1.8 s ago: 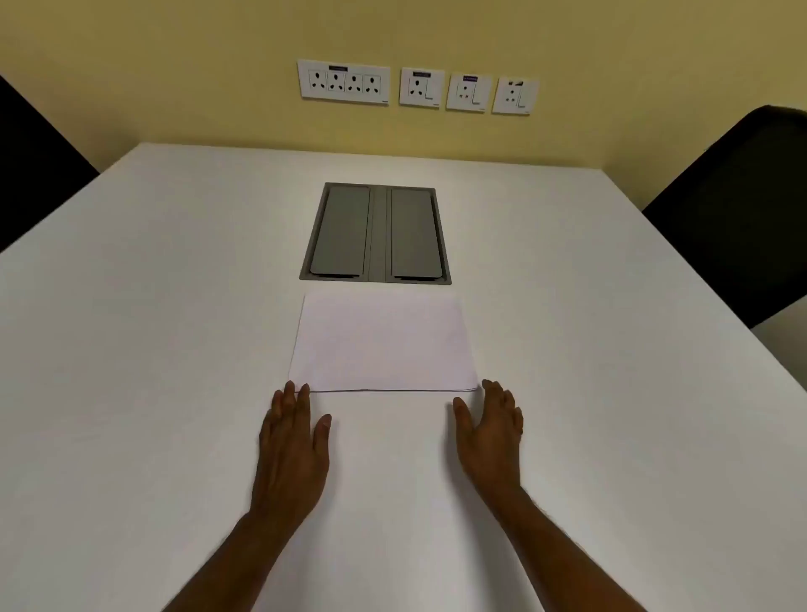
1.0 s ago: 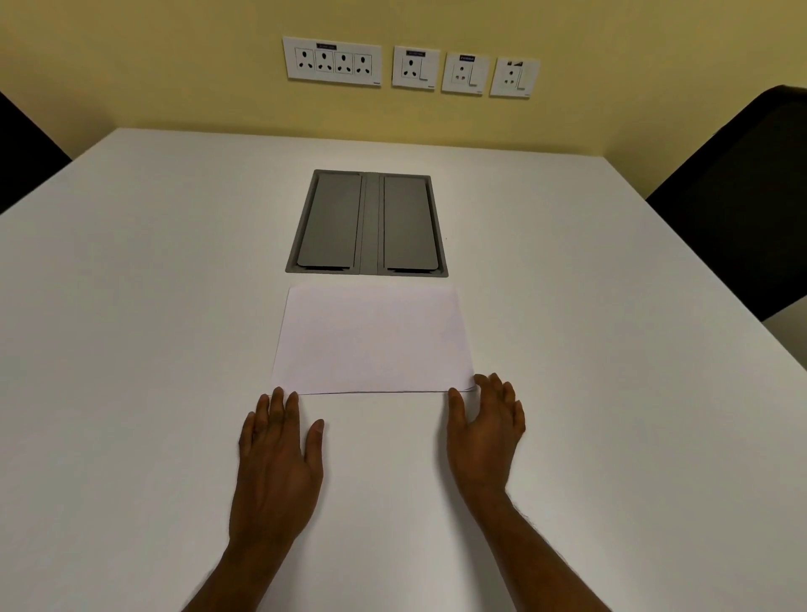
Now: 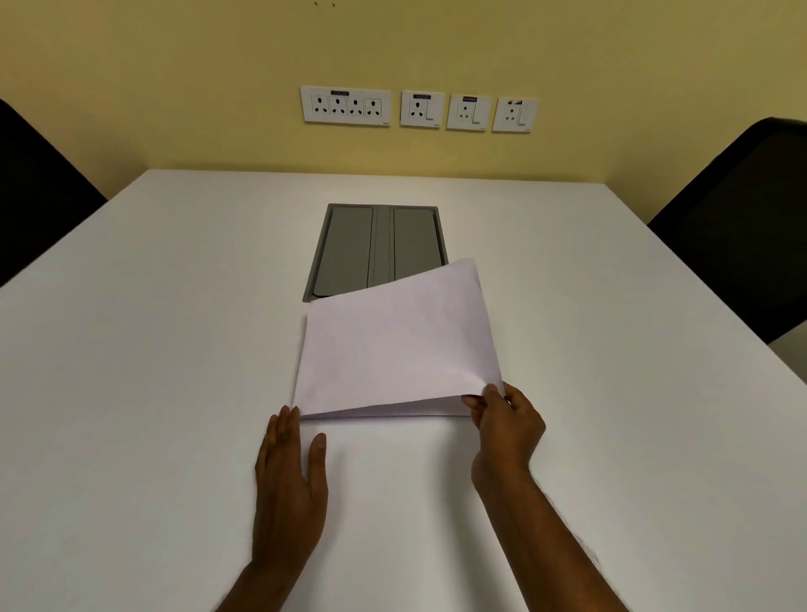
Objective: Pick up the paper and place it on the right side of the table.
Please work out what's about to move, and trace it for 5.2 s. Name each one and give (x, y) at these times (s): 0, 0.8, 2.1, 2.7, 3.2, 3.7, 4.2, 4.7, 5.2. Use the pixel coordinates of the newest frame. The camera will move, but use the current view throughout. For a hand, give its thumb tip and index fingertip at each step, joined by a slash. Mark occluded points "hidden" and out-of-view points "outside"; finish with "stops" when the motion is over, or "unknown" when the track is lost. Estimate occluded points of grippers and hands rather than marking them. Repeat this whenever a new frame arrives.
white paper sheet: (397, 343) (607, 372) hidden hidden hidden hidden hidden outside outside
left hand: (321, 438)/(293, 409) (329, 493)/(318, 424) unknown
right hand: (490, 393)/(485, 383) outside unknown

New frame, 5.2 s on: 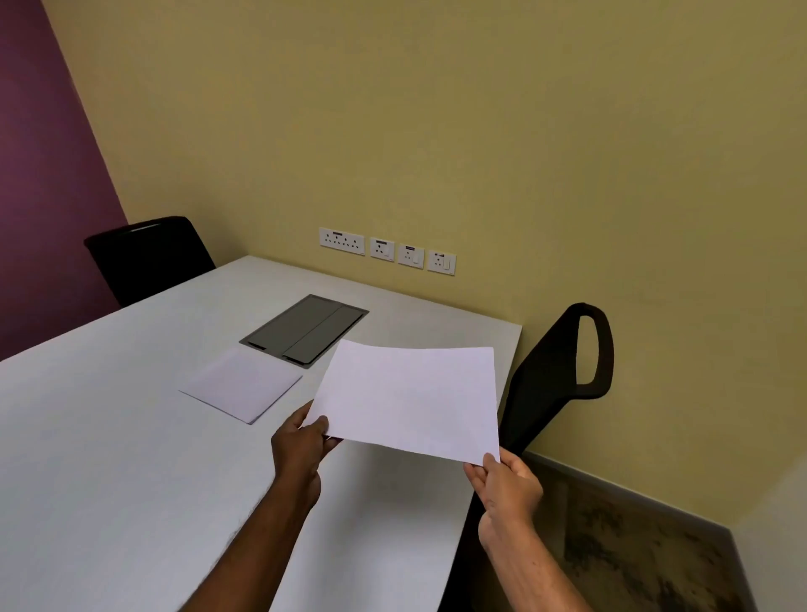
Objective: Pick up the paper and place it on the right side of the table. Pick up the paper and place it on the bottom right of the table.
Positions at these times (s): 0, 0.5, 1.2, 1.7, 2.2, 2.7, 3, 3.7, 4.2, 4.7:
white paper sheet: (410, 399) (440, 379) (444, 381) (442, 393) (444, 395) stops
left hand: (327, 427)/(321, 406) (384, 387)/(375, 370) (392, 379)/(387, 363) (396, 390)/(389, 376) (399, 397)/(393, 381) (393, 403)/(405, 382) (416, 400)/(409, 391) (416, 387)/(411, 366) (398, 352)/(387, 326) (326, 359)/(305, 318)
right hand: (488, 458)/(492, 447) (496, 412)/(501, 400) (489, 412)/(500, 401) (480, 419)/(483, 413) (471, 423)/(478, 419) (470, 439)/(470, 415) (471, 453)/(467, 427) (458, 393)/(460, 390) (432, 352)/(438, 337) (366, 347)/(381, 313)

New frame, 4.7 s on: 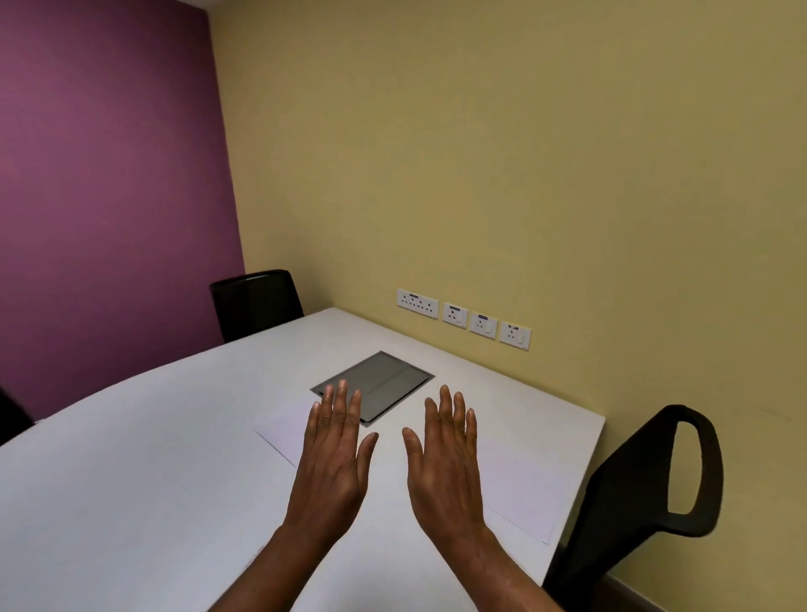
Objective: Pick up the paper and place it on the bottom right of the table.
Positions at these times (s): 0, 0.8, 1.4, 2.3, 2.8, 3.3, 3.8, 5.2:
left hand: (370, 436)/(356, 391) outside outside outside outside outside (59, 384)/(88, 358) (237, 432)/(252, 423)
right hand: (411, 430)/(432, 395) (96, 532)/(166, 443) outside outside outside outside/(27, 407) (71, 414)/(105, 401) (288, 464)/(313, 471)

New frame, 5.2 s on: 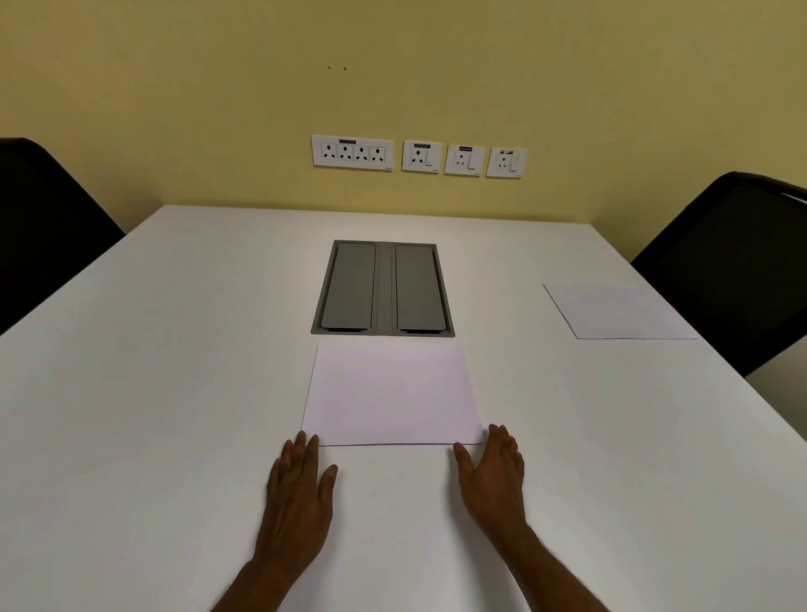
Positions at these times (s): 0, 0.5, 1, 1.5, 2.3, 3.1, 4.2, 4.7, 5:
white paper sheet: (392, 394) (392, 394) (392, 394) (388, 392) (388, 393) (403, 381) outside hidden hidden
left hand: (335, 467)/(312, 435) (332, 465)/(317, 450) (333, 465)/(316, 448) (333, 465)/(317, 448) (335, 468)/(318, 445) (326, 450)/(306, 431) outside outside outside
right hand: (461, 445)/(495, 428) (457, 437)/(481, 425) (457, 434)/(479, 426) (454, 431)/(474, 420) (456, 437)/(478, 424) (483, 435)/(486, 429) outside unknown

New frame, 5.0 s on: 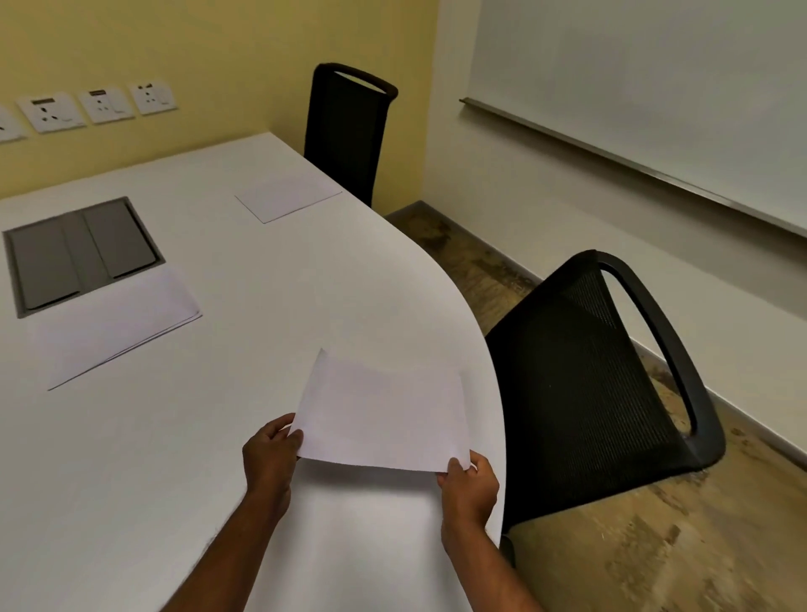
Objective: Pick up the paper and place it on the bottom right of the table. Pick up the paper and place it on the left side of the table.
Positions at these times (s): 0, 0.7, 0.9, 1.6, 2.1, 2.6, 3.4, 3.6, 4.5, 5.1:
left hand: (300, 439)/(294, 418) (325, 439)/(320, 417) (320, 443)/(314, 421) (316, 452)/(321, 430) (275, 420)/(264, 392) (33, 413)/outside outside outside (73, 385)/(45, 376) (76, 384)/(51, 381)
right hand: (456, 464)/(461, 452) (458, 449)/(471, 438) (449, 451)/(467, 435) (444, 473)/(452, 459) (394, 405)/(403, 386) (236, 354)/(255, 319) (13, 358)/(24, 303) (57, 355)/(71, 308) (200, 317)/(199, 303) (201, 316)/(202, 302)

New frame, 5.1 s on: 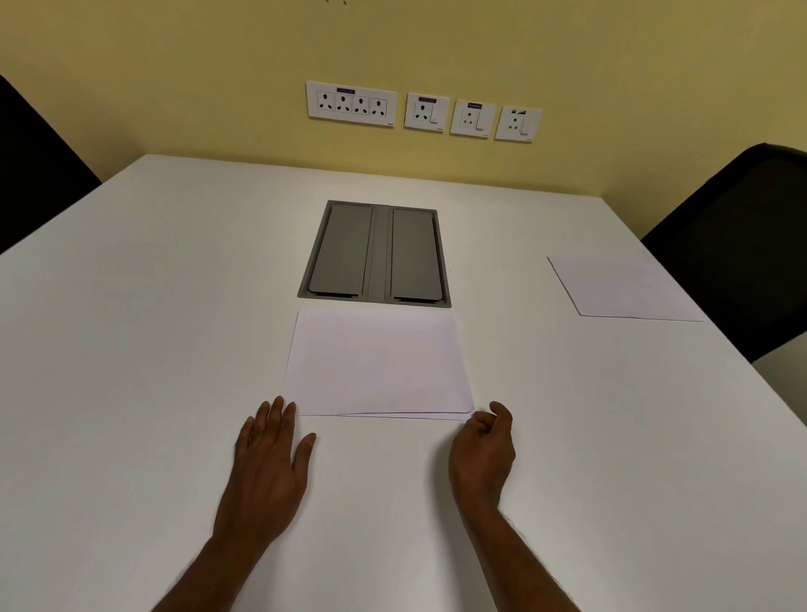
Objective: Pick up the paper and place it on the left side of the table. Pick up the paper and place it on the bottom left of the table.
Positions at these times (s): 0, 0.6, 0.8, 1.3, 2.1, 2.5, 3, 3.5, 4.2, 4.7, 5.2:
white paper sheet: (378, 361) (376, 359) (380, 351) (289, 413) outside outside outside outside outside outside hidden
left hand: (307, 438)/(286, 404) (305, 438)/(286, 404) (274, 419)/(255, 392) (148, 494)/(135, 461) unknown
right hand: (481, 428)/(489, 405) (463, 390)/(455, 386) (466, 398)/(464, 392) (416, 454)/(411, 450) outside outside outside outside outside/(82, 551) (406, 447)/(436, 379) (492, 419)/(512, 387)

